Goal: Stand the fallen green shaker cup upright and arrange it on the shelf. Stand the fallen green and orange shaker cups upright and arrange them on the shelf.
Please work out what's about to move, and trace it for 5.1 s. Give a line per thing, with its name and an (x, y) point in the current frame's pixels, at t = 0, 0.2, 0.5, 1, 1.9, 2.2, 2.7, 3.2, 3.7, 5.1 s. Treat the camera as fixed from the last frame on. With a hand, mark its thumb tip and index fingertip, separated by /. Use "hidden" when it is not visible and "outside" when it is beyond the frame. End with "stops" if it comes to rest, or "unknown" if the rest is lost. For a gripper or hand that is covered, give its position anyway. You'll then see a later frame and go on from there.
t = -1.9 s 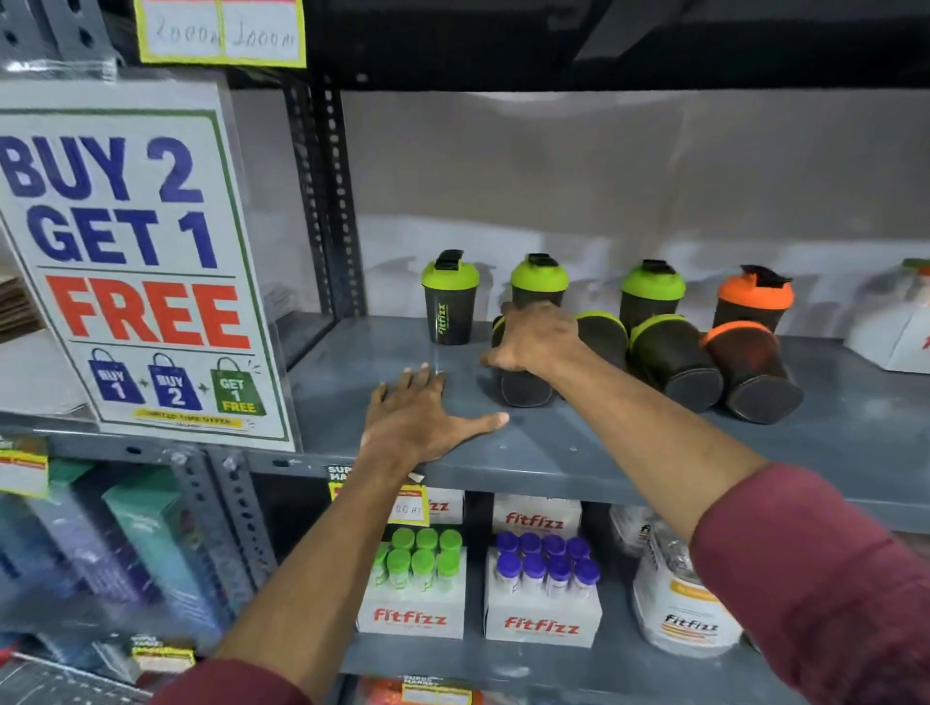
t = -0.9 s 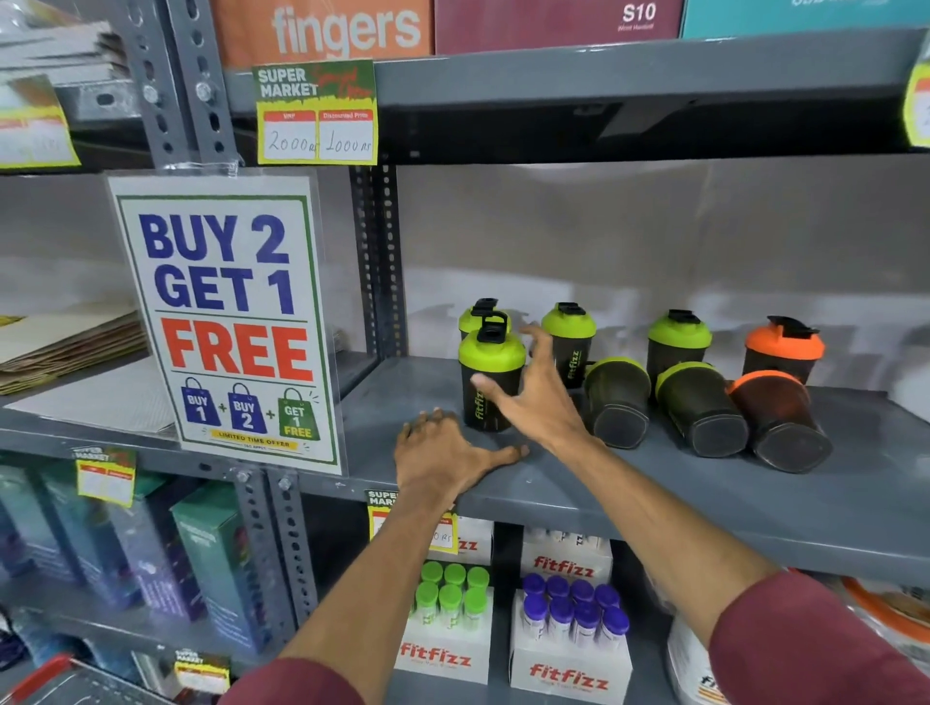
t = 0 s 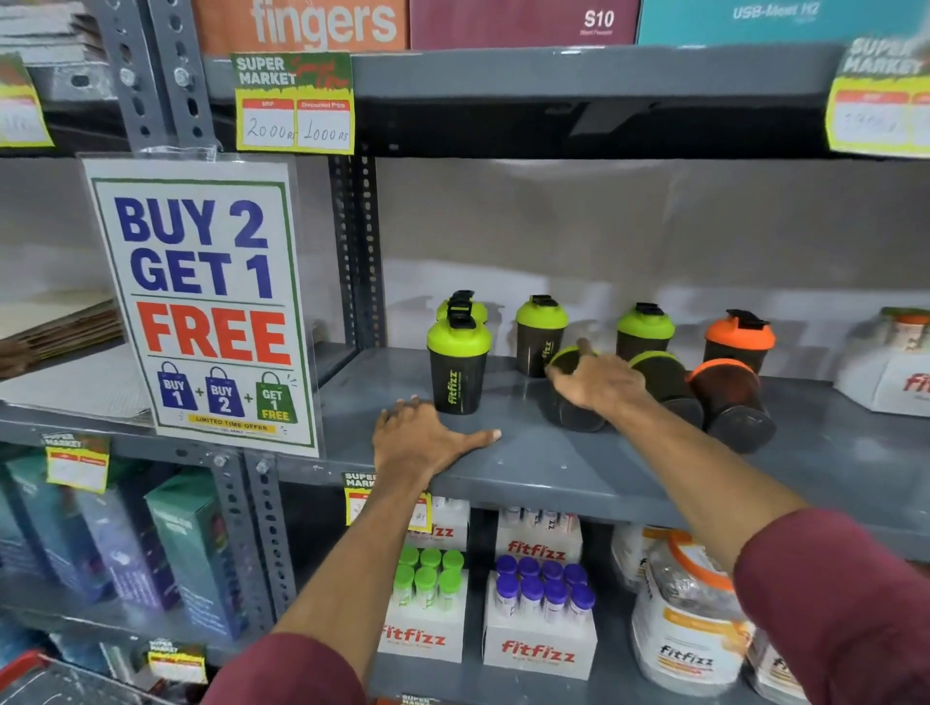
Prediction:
black shaker cup with green lid: (577, 390) (554, 383) (546, 363) stops
black shaker cup with green lid: (667, 387) (667, 387) (667, 387) (667, 387) (667, 387) (667, 387) (660, 397) (639, 373) (656, 379) (653, 378)
dark shaker cup with orange lid: (731, 404) (731, 404) (731, 404) (731, 404) (731, 404) (731, 404) (731, 404) (731, 404) (731, 404) (753, 383)
left hand: (501, 434)/(427, 413) (501, 433)/(428, 409) (503, 433)/(431, 414) (501, 432)/(435, 420) (500, 432)/(435, 427) (541, 456)/(483, 446) (642, 461)/(575, 416) (642, 462)/(577, 416) (642, 463)/(577, 416) (738, 482)/(671, 440)
right hand: (547, 372)/(579, 346) (531, 369)/(564, 330) (525, 375)/(562, 334) (540, 324)/(587, 310) (590, 312)/(584, 304) (632, 344)/(662, 328) (624, 390)/(646, 348) (632, 381)/(662, 342) (675, 391)/(687, 346) (747, 388)/(791, 369)

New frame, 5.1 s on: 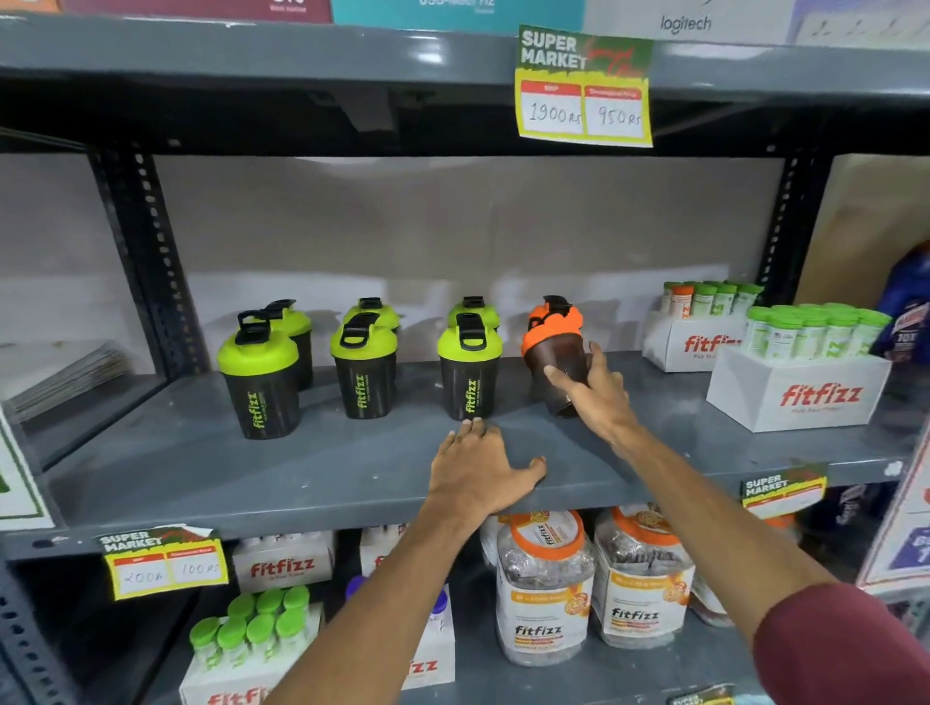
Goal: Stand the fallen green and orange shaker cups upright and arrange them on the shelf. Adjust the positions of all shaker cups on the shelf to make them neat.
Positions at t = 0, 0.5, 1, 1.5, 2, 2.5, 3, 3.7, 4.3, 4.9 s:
black shaker cup with green lid: (469, 369) (469, 369) (469, 369) (469, 369) (469, 369) (469, 369) (466, 362) (485, 363) (490, 370) (490, 370)
left hand: (541, 459)/(492, 428) (546, 453)/(493, 416) (547, 454)/(493, 417) (546, 454)/(494, 414) (547, 453)/(495, 417) (519, 412)/(449, 400) (502, 389)/(427, 394) (520, 389)/(451, 384) (453, 385)/(425, 392) (300, 407)/(211, 404)
right hand: (550, 368)/(590, 345) (557, 399)/(586, 360) (542, 303)/(575, 301) (562, 314)/(556, 310) (581, 312)/(552, 313) (597, 343)/(617, 312) (537, 389)/(593, 370) (544, 389)/(590, 371) (531, 411)/(584, 367) (325, 404)/(406, 371)

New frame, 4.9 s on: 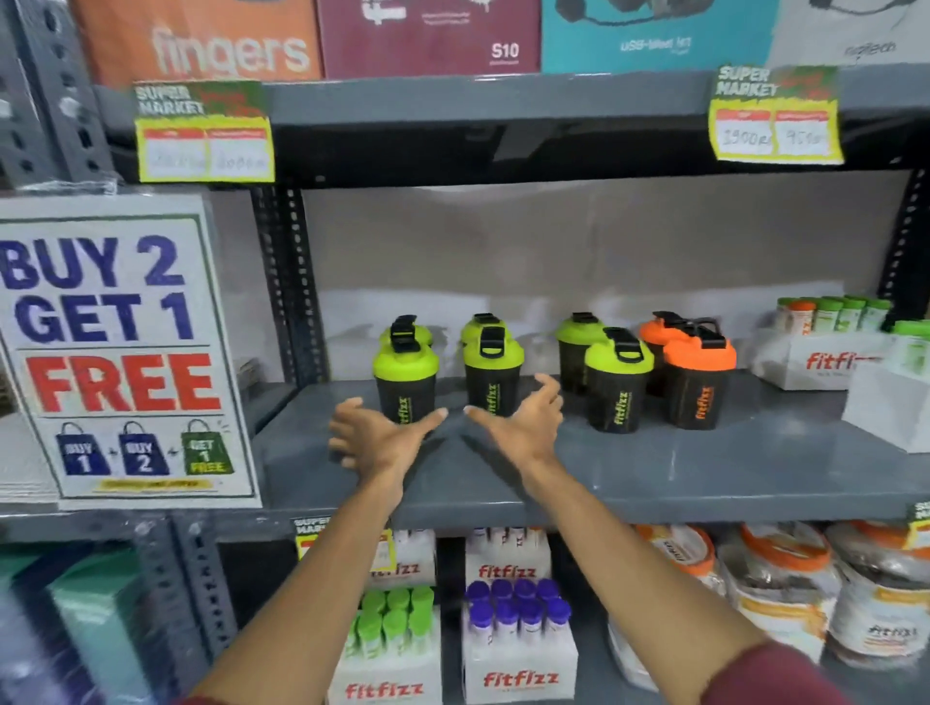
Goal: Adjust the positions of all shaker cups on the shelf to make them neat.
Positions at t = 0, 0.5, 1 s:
right hand: (466, 411)/(535, 382) (467, 401)/(519, 390) (462, 409)/(514, 395)

